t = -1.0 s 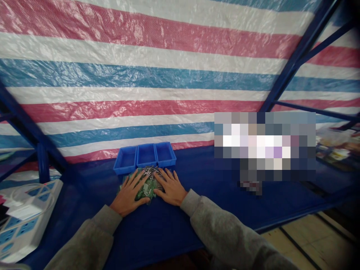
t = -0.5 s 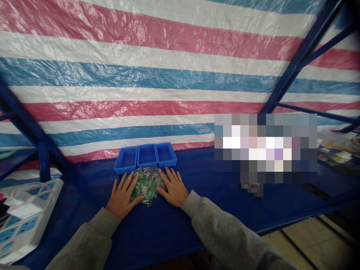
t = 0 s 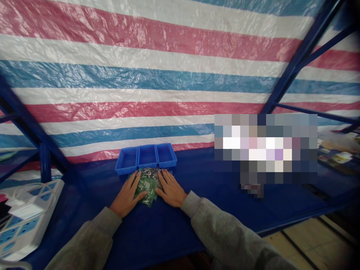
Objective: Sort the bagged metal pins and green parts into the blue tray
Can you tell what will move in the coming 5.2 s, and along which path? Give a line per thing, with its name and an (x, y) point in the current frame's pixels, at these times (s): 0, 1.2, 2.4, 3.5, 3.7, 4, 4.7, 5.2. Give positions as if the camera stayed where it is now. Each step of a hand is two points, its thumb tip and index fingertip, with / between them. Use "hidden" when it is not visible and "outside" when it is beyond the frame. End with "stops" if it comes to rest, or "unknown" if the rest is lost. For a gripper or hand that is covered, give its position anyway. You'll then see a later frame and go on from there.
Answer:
thin metal pin: hidden hidden (117, 245) (133, 211) (141, 192) (150, 170) (148, 163) (147, 167)
left hand: (144, 193)/(141, 173) (146, 191)/(144, 174) (132, 180)/(135, 173) (142, 162)/(144, 162) (140, 158)/(143, 158) (136, 155)/(140, 155) (145, 165)/(145, 163) (145, 170)/(145, 170)
right hand: (156, 190)/(159, 173) (155, 192)/(157, 172) (139, 239)/(129, 227) (137, 215)/(140, 214) (140, 209)/(143, 204) (152, 174)/(153, 175) (151, 164)/(150, 165) (152, 166)/(152, 173)

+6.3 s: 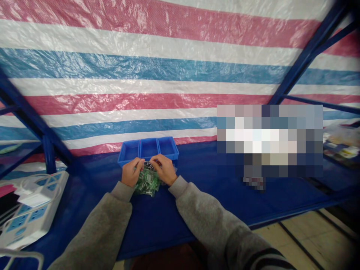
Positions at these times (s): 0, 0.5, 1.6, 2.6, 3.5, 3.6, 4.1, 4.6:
left hand: (144, 161)/(144, 169) (143, 162)/(144, 161) (141, 163)/(140, 163) (141, 162)/(145, 159) (144, 160)/(142, 157) (145, 160)/(143, 158) (142, 160)/(144, 156) (144, 161)/(142, 153)

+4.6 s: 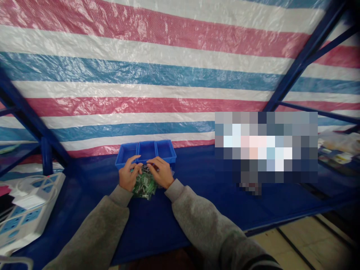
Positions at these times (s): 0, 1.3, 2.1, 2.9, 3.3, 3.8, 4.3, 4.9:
thin metal pin: (144, 164) (146, 162) (145, 163) (146, 164) (146, 163) (149, 160) (143, 165) (130, 150)
left hand: (142, 164)/(140, 156) (140, 161)/(141, 158) (143, 164)/(142, 161) (142, 164)/(141, 163) (144, 164)/(143, 163) (143, 165)/(147, 161) (143, 165)/(143, 158) (131, 155)/(131, 151)

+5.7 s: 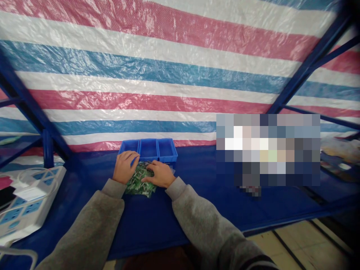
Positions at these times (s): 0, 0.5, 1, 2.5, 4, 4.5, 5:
small clear bag with green part: (148, 172) (148, 171) (148, 161) stops
left hand: (139, 159)/(140, 157) (140, 160)/(143, 158) (146, 164)/(146, 159) (145, 161)/(143, 153) (143, 159)/(144, 159) (148, 165)/(148, 159) (143, 160)/(146, 160)
right hand: (143, 179)/(147, 170) (146, 174)/(150, 170) (153, 160)/(152, 160) (158, 159)/(151, 155) (156, 160)/(151, 157) (154, 161)/(152, 155) (152, 161)/(151, 161)

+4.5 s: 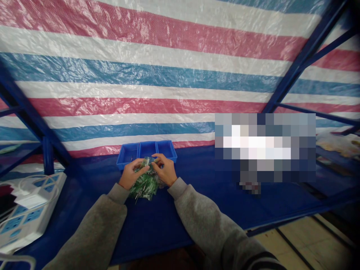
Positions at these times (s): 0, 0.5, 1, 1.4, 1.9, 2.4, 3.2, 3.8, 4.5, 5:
small clear bag with green part: (147, 162) (147, 162) (146, 165) (147, 162) (148, 160) (145, 158) (147, 160) (149, 164) (149, 151) (149, 151)
left hand: (148, 168)/(147, 161) (143, 162)/(145, 162) (142, 160)/(145, 161) (148, 165)/(147, 159) (145, 163)/(145, 160) (143, 162)/(139, 153) (144, 163)/(141, 155) (136, 157)/(139, 161) (137, 159)/(140, 162) (138, 160)/(141, 162)
right hand: (154, 163)/(151, 157) (152, 163)/(151, 163) (153, 164)/(148, 162) (156, 162)/(152, 155) (154, 161)/(152, 160) (156, 163)/(150, 156) (156, 161)/(151, 155) (152, 163)/(154, 165) (157, 170)/(157, 170) (161, 172)/(160, 172)

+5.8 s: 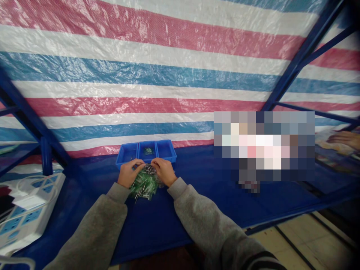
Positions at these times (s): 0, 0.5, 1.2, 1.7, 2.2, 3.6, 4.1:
left hand: (145, 165)/(145, 165) (141, 163)/(141, 168) (141, 163)/(140, 172) (143, 166)/(143, 165) (141, 163)/(143, 161) (141, 164)/(144, 159) (145, 166)/(144, 171)

